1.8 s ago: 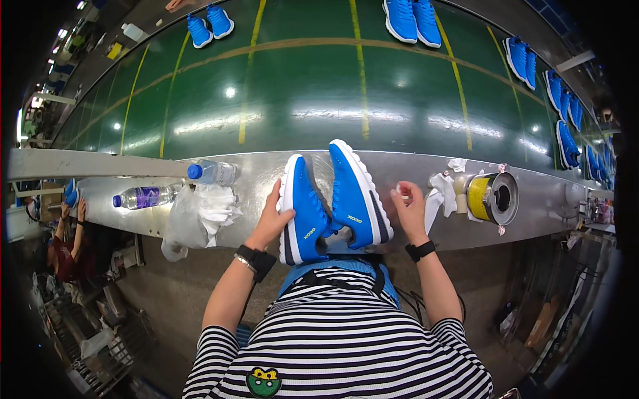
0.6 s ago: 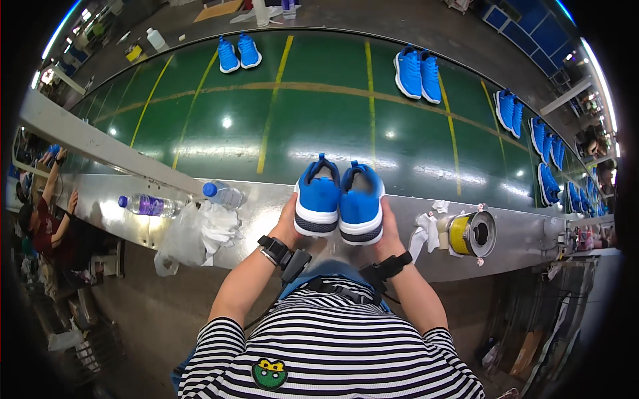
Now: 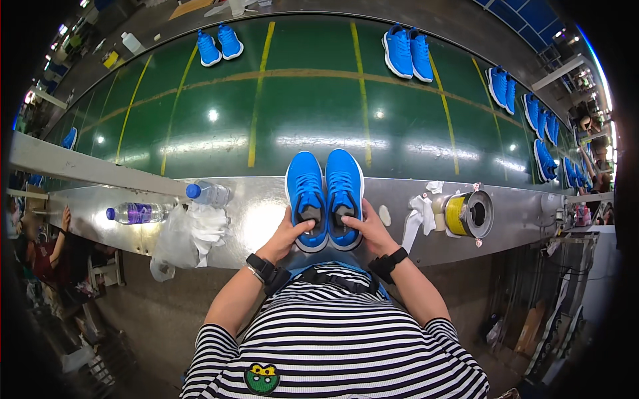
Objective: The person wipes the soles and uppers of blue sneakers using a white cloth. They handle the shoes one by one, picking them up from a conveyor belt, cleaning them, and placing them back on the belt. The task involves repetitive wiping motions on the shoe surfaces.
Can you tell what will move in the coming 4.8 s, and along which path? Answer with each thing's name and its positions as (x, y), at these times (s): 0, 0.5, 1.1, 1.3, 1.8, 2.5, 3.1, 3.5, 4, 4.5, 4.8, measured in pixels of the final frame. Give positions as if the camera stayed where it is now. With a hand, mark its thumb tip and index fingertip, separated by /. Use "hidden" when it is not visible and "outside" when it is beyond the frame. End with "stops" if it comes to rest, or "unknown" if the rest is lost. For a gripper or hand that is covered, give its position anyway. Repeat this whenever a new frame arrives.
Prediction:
blue sneaker with white sole: (307, 198) (301, 204) (301, 204) (296, 207) (304, 204) (307, 208) (307, 207) (315, 207) (309, 208) (307, 209) (289, 223)
small oval off-white eraser: (384, 214) (384, 214) (384, 214) (384, 214) (384, 214) (384, 214) (384, 214) (384, 214) (384, 214) (390, 207) (343, 191)
left hand: (308, 219)/(307, 204) (291, 239)/(298, 228) (294, 237)/(295, 224) (288, 237)/(291, 226) (294, 240)/(283, 208) (308, 240)/(291, 219) (305, 242)/(303, 232) (307, 240)/(301, 231) (279, 210)/(281, 211) (321, 231)/(319, 198) (299, 250)/(302, 221)
right hand: (346, 218)/(351, 199) (369, 229)/(361, 211) (357, 236)/(364, 203) (356, 237)/(365, 205) (357, 238)/(368, 205) (359, 237)/(369, 219) (324, 267)/(318, 248) (338, 262)/(336, 246) (372, 234)/(374, 227) (387, 205)/(386, 202) (342, 194)/(341, 193)

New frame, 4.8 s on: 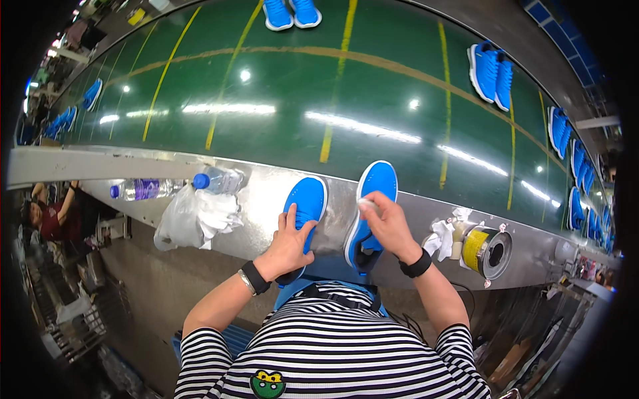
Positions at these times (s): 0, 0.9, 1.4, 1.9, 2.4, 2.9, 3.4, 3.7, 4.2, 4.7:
blue sneaker with white sole: (302, 221) (287, 224) stops
small oval off-white eraser: (364, 204) (307, 212) (300, 200) (301, 200) (303, 202) (298, 195) (304, 199) (302, 196) (309, 209) (314, 233)
left hand: (307, 254)/(315, 224) (293, 253)/(301, 215) (293, 249)/(300, 214) (293, 248)/(302, 217) (292, 248)/(301, 215) (293, 248)/(302, 214) (294, 248)/(298, 212) (295, 248)/(293, 211) stops
right hand: (363, 208)/(362, 206) (314, 218)/(316, 214) (306, 203)/(307, 201) (305, 204)/(306, 200) (308, 205)/(309, 204) (304, 201)/(305, 199) (303, 198)/(307, 197) (301, 196)/(306, 196) (307, 206)/(314, 207) (316, 227)/(320, 228)

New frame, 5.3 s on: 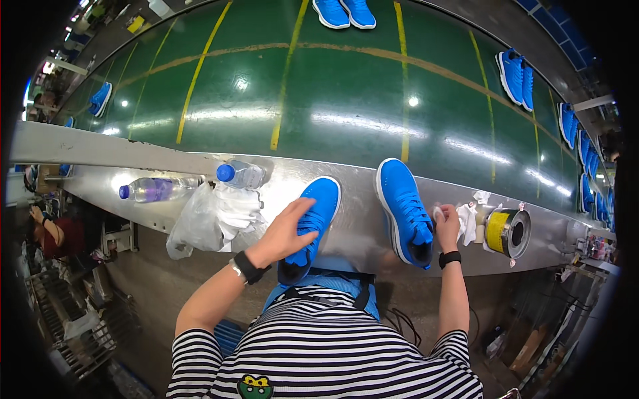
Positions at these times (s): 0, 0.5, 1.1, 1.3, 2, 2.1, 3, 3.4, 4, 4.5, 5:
blue sneaker with white sole: (313, 225) (313, 223) (343, 205) (353, 203) (370, 202) (413, 182) (485, 124) (498, 129) stops
blue sneaker with white sole: (404, 211) (404, 211) (398, 206) (394, 208) (407, 198) (445, 186) (500, 128) (502, 133) stops
left hand: (315, 238)/(310, 200) (315, 259)/(290, 223) (357, 235)/(327, 201) (363, 239)/(339, 197) (352, 225)/(336, 201) (345, 217)/(332, 196) (363, 257)/(353, 243) (363, 263)/(356, 246) (288, 278)/(282, 262) (228, 306)/(222, 299) (149, 251)/(147, 240)
right hand: (440, 213)/(443, 207) (350, 198)/(364, 174) (406, 237)/(421, 218) (390, 245)/(408, 225) (373, 259)/(382, 235) (415, 227)/(423, 202) (485, 167)/(486, 145) (572, 238)/(572, 222) unknown

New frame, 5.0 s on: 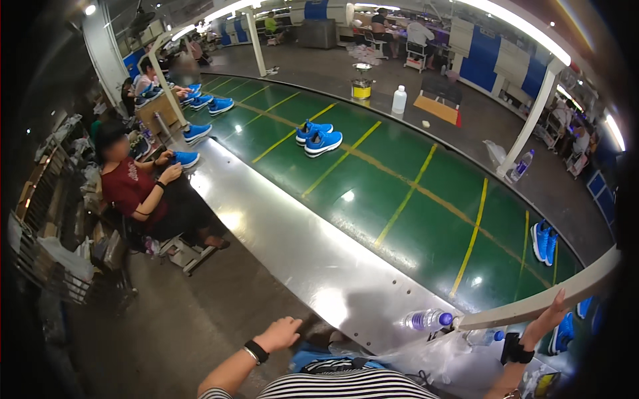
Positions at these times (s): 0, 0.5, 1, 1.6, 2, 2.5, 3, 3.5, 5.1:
blue sneaker with white sole: (313, 133) (313, 133) (320, 133) hidden hidden hidden hidden hidden (499, 351)
blue sneaker with white sole: (323, 144) (323, 144) (324, 146) (325, 189) (383, 365) outside outside (495, 358) (506, 362)
left hand: (298, 337)/(300, 323) (287, 209)/(296, 197) (303, 160)/(312, 149) (298, 186)/(311, 180) (348, 347)/(369, 327) outside/(436, 396) (440, 398)/(451, 388) (476, 364)/(482, 352) (473, 381)/(485, 363)
right hand: (562, 293)/(562, 289) (529, 366)/(529, 361) outside (370, 392)/(365, 393) outside outside outside outside outside

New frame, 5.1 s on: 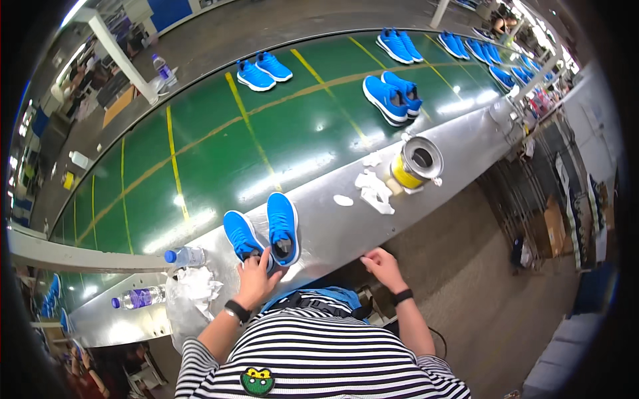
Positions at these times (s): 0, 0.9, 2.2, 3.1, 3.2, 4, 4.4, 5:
blue sneaker with white sole: (244, 239) (269, 231) (257, 237) (252, 233) (252, 233) (264, 238) (262, 236) (258, 224)
blue sneaker with white sole: (283, 229) (311, 219) (308, 217) (291, 214) (291, 214) (298, 224) (299, 217) (292, 205)
left hand: (279, 275)/(268, 250) (272, 256)/(274, 249) (255, 266)/(240, 241) (263, 262)/(235, 242) (263, 262)/(235, 243) (247, 244)/(251, 243) (247, 237)/(255, 238) (240, 225)/(257, 220)
right hand: (362, 260)/(366, 259) (326, 236)/(320, 222) (325, 230)/(321, 204) (311, 234)/(310, 213) (311, 235)/(309, 214) (314, 220)/(313, 213) (309, 209)/(308, 207) (306, 192)/(291, 198)

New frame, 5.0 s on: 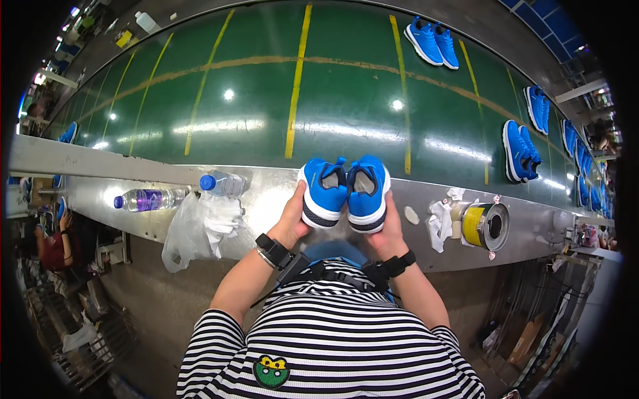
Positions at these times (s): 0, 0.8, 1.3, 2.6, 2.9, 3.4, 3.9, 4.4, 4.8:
blue sneaker with white sole: (323, 192) (327, 198) (322, 201) (319, 202) (317, 207) stops
blue sneaker with white sole: (367, 194) (361, 200) (371, 204) (374, 210) (376, 211) (374, 238) (369, 244) (379, 241) (380, 241)
white cloth: (441, 216) (441, 216) (441, 216) (441, 216) (441, 216) (441, 216) (445, 220) (487, 251) (489, 252)
left hand: (301, 180)/(321, 182) (326, 217)/(325, 206) (310, 227)/(317, 218) (309, 228)/(314, 216) (283, 218)/(276, 193) (365, 239)/(364, 222) (363, 245)/(356, 229) (375, 241)/(370, 225) unknown
right hand: (389, 191)/(370, 185) (362, 215)/(364, 205) (380, 224)/(371, 214) (375, 231)/(370, 218) (372, 232)/(368, 220) (399, 248)/(397, 239) (443, 221)/(447, 224) (492, 235)/(491, 234) (481, 226)/(479, 225)

